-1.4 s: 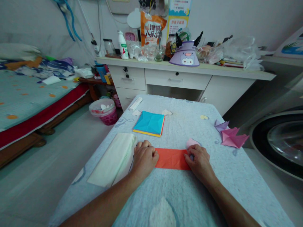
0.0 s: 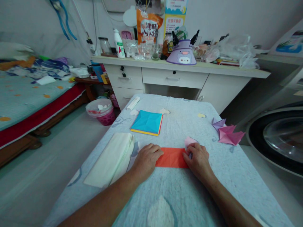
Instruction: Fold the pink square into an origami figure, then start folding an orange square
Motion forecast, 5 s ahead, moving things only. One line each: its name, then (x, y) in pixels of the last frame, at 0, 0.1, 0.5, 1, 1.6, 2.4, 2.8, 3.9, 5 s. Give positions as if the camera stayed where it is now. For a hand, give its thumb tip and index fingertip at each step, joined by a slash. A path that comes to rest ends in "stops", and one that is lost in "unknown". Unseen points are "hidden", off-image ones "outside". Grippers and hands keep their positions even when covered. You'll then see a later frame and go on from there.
left hand: (158, 156)/(163, 157) (159, 156)/(163, 157) (163, 161)/(167, 156) (164, 164)/(169, 154) (155, 163)/(167, 154) (148, 165)/(166, 157) (147, 163)/(165, 158) (160, 163)/(159, 138) (157, 155)/(162, 155)
right hand: (185, 153)/(186, 156) (185, 153)/(186, 156) (186, 153)/(185, 148) (173, 158)/(177, 155) (167, 162)/(177, 149) (187, 164)/(190, 144) (192, 163)/(190, 143) (187, 151)/(185, 153) (183, 160)/(177, 157)

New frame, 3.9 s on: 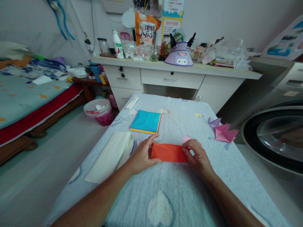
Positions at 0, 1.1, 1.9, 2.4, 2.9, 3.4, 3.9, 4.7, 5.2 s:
left hand: (159, 160)/(158, 137) (156, 153)/(160, 153) (156, 161)/(160, 161) (151, 159)/(158, 158) (155, 158)/(156, 157) (157, 156)/(159, 148) (154, 153)/(155, 146) (151, 156)/(157, 151) (154, 150)/(158, 146)
right hand: (185, 148)/(183, 150) (181, 157)/(175, 155) (178, 159)/(174, 159) (180, 161)/(176, 162) (180, 161)/(178, 162) (182, 152)/(181, 152) (182, 154)/(181, 153) (183, 151)/(181, 153) (184, 151)/(183, 146)

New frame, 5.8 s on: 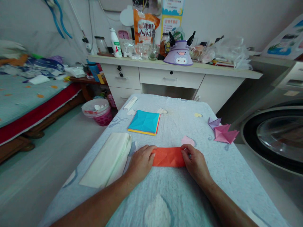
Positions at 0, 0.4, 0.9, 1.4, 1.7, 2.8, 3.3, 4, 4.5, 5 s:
left hand: (153, 154)/(158, 149) (152, 150)/(154, 144) (155, 152)/(155, 150) (150, 164)/(154, 164) (153, 164)/(157, 166) (154, 159)/(153, 160) (153, 153)/(153, 153) (151, 150)/(154, 151) stops
right hand: (184, 151)/(181, 150) (183, 152)/(180, 151) (186, 151)/(183, 146) (195, 158)/(197, 160) (188, 160)/(187, 158) (180, 159)/(178, 158) (179, 154)/(180, 153) (180, 155)/(177, 154) stops

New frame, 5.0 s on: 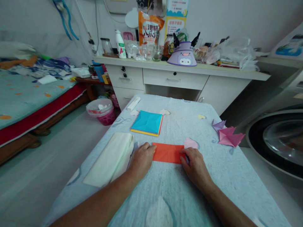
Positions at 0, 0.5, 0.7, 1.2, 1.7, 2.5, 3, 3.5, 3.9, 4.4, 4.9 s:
left hand: (153, 150)/(156, 151) (153, 150)/(156, 150) (153, 150)/(156, 150) (152, 151)/(156, 150) (157, 155)/(161, 153) (159, 158)/(163, 153) (154, 157)/(167, 152) (153, 160)/(158, 164) (149, 161)/(152, 162) (155, 158)/(151, 160) (152, 157)/(153, 157)
right hand: (183, 157)/(180, 154) (183, 157)/(180, 154) (183, 157)/(180, 154) (183, 157)/(179, 154) (183, 158)/(180, 153) (168, 175)/(162, 162) (170, 178)/(164, 162) (185, 173)/(177, 166) (189, 171)/(180, 166) (191, 171)/(184, 167) (187, 155)/(185, 147)

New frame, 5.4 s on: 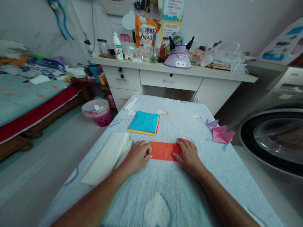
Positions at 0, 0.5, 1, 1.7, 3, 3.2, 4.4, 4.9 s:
left hand: (148, 155)/(150, 156) (144, 155)/(151, 146) (153, 154)/(154, 139) (153, 146)/(152, 139) (150, 144)/(149, 138) (151, 144)/(150, 138) (155, 153)/(157, 153) (149, 153)/(157, 153)
right hand: (175, 153)/(176, 143) (181, 150)/(180, 144) (182, 149)/(179, 145) (179, 151)/(177, 151) (179, 154)/(176, 150) (179, 154)/(176, 150) (176, 166)/(172, 156) (178, 153)/(176, 145)

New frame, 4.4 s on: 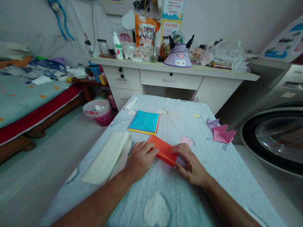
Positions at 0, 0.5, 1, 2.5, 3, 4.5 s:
orange square origami paper: (162, 151) (165, 154) (168, 146) (168, 146) (168, 149) (169, 150)
left hand: (155, 152)/(158, 152) (149, 152)/(157, 152) (154, 156)/(160, 150) (156, 158)/(156, 160) (161, 163)/(160, 165) (152, 160)/(153, 161)
right hand: (176, 165)/(172, 155) (179, 152)/(176, 145) (185, 149)/(182, 148) (175, 163)/(172, 152) (175, 164)/(172, 159) (175, 162)/(175, 164)

